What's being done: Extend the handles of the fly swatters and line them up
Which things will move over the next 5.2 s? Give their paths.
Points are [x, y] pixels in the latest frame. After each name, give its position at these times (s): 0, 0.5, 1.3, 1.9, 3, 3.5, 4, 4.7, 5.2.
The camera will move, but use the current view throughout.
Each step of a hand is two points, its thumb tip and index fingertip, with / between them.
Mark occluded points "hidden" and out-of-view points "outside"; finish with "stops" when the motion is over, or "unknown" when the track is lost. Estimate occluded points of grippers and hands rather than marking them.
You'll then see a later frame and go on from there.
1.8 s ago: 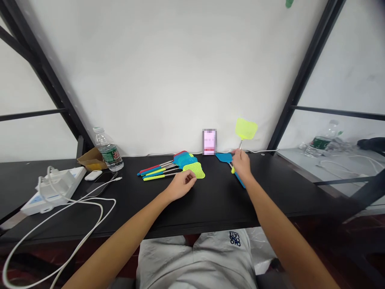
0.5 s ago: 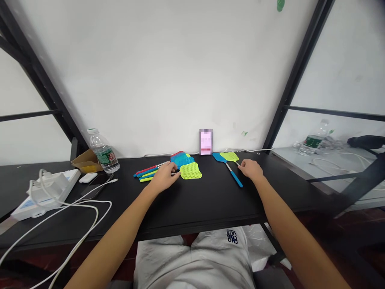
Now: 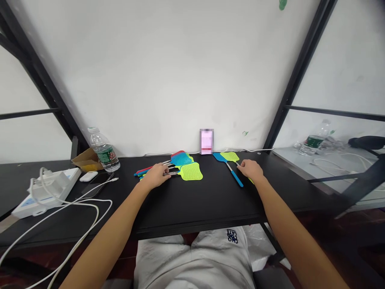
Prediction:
lime green fly swatter head: [191, 172] [192, 172] [197, 150] [214, 149] [213, 150] [216, 147] [224, 148] [231, 145] [207, 152]
telescopic metal swatter rod: [173, 173] [175, 174] [186, 164] [196, 166] [197, 167] [202, 165] [209, 166] [210, 171] [194, 182]
lime green swatter handle grip: [143, 179] [143, 179] [168, 176] [187, 174] [194, 172] [197, 172] [204, 173] [184, 175] hidden
left hand: [171, 176]/[168, 175] [172, 176]/[169, 177] [183, 169]/[181, 171] [191, 174]/[189, 176] [192, 174]/[190, 179] [199, 174]/[197, 177] [207, 173]/[202, 182] [189, 176]/[183, 179] [191, 171]/[188, 174]
right hand: [239, 167]/[242, 168] [234, 154]/[234, 157] [194, 162]/[194, 169] [200, 157]/[198, 162] [197, 157]/[196, 166] [206, 151]/[205, 158] [217, 150]/[215, 159] [225, 146]/[222, 156] [199, 158]/[198, 168]

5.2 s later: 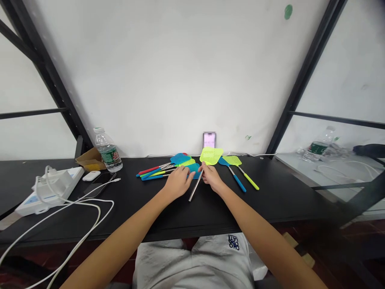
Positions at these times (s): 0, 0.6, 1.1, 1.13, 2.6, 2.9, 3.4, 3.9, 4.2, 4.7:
lime green fly swatter head: [211, 156] [214, 158] [206, 163] [206, 162] [214, 167] [212, 168] [211, 171] stops
telescopic metal swatter rod: [196, 185] [199, 174] [182, 198] [182, 197] [187, 182] [195, 182] [197, 187] [195, 182] [196, 180] [198, 183]
left hand: [193, 174]/[190, 177] [201, 179]/[196, 185] [198, 175]/[195, 181] [198, 174]/[195, 181] [195, 178]/[191, 184] [200, 183]/[196, 187] [201, 189]/[199, 190] [198, 183]/[195, 187] [197, 184]/[194, 186] [195, 188]/[194, 187]
right hand: [201, 161]/[200, 171] [206, 159]/[204, 166] [196, 166]/[198, 170] [196, 165]/[198, 170] [207, 171]/[210, 175] [210, 173]/[214, 176] [217, 170]/[220, 171] [196, 175]/[202, 184] [200, 173]/[205, 180] [203, 185]/[204, 184]

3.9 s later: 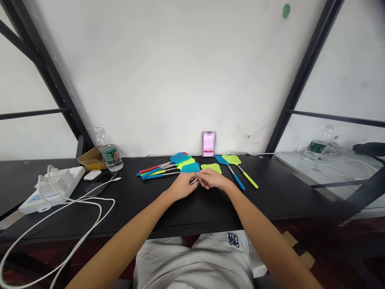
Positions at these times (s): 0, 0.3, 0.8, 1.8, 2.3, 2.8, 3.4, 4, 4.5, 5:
telescopic metal swatter rod: [194, 181] [196, 178] [197, 182] [188, 190] [187, 188] [195, 168] [195, 170] [194, 169] [196, 177] [196, 176]
lime green swatter handle grip: hidden hidden hidden [181, 180] [180, 178] [176, 172] [176, 173] [176, 172] [181, 178] [182, 178]
left hand: [198, 182]/[195, 185] [196, 182]/[194, 185] [195, 186]/[194, 186] [180, 185]/[175, 182] [177, 180]/[174, 181] [173, 175]/[171, 176] [173, 175]/[172, 175] [172, 174]/[172, 175] [181, 179]/[181, 180] [182, 179]/[182, 180]
right hand: [196, 173]/[201, 182] [200, 171]/[204, 178] [203, 183]/[203, 182] [203, 187]/[204, 183] [198, 185]/[199, 185] [207, 170]/[209, 172] [207, 169]/[208, 170] [206, 170]/[207, 170] [201, 175]/[202, 176] [199, 174]/[202, 177]

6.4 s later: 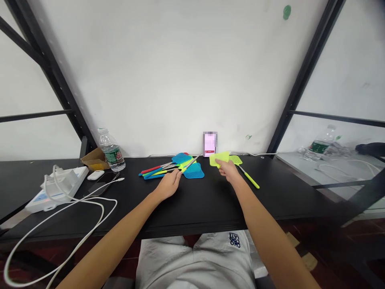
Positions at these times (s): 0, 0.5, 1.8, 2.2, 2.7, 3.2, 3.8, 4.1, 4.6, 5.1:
lime green fly swatter head: [220, 159] [223, 151] [223, 152] [224, 153] [224, 155] [220, 155] [219, 155] [217, 156] [206, 155] [208, 156]
telescopic metal swatter rod: [195, 159] [204, 169] [200, 166] [200, 166] [200, 167] [200, 167] [200, 168] [199, 169] [194, 174] [195, 173]
lime green swatter handle grip: [183, 170] [190, 178] [187, 176] [187, 176] [186, 174] [188, 174] [190, 176] [189, 177] [178, 202] [176, 201]
left hand: [182, 173]/[179, 180] [188, 180]/[186, 184] [185, 174]/[183, 184] [185, 174]/[183, 184] [185, 175]/[183, 182] [187, 176]/[184, 183] [189, 176]/[187, 184] [191, 175]/[188, 185] [196, 177]/[195, 183] [196, 176]/[192, 185]
right hand: [216, 158]/[220, 161] [221, 151]/[217, 161] [214, 154]/[213, 157] [213, 154]/[213, 157] [212, 155]/[213, 159] [210, 157]/[211, 160] [208, 158]/[208, 163] [207, 158]/[206, 163] [198, 164]/[197, 169] [197, 164]/[198, 169]

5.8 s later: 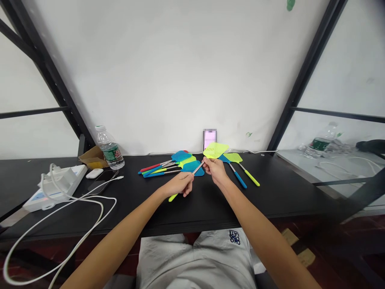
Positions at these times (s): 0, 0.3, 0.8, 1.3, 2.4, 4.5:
lime green fly swatter head: [215, 150] [211, 152] [217, 150] [221, 149] [239, 147] [221, 153]
telescopic metal swatter rod: [197, 169] [195, 177] [199, 170] [198, 171] [203, 170] [199, 168]
lime green swatter handle grip: [173, 197] [178, 200] [173, 201] [167, 202] [166, 195] [192, 174]
left hand: [196, 175]/[192, 183] [202, 167]/[199, 175] [202, 172]/[197, 179] [198, 175]/[192, 183] [189, 185]/[185, 189] [194, 176]/[191, 178]
right hand: [202, 158]/[203, 163] [199, 160]/[202, 168] [203, 157]/[206, 163] [208, 154]/[209, 160] [226, 150]/[225, 154] [202, 161]/[199, 167]

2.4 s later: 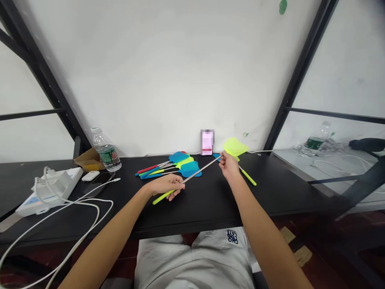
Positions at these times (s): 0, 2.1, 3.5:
lime green fly swatter head: [235, 148] [218, 153] [239, 158]
telescopic metal swatter rod: [200, 170] [196, 169] [247, 167]
lime green swatter handle grip: [163, 196] [188, 174] [253, 175]
left hand: [186, 185]/[182, 189] [191, 177]/[189, 179] [174, 174]/[171, 175]
right hand: [222, 151]/[222, 154] [199, 161]/[195, 167] [251, 171]/[254, 173]

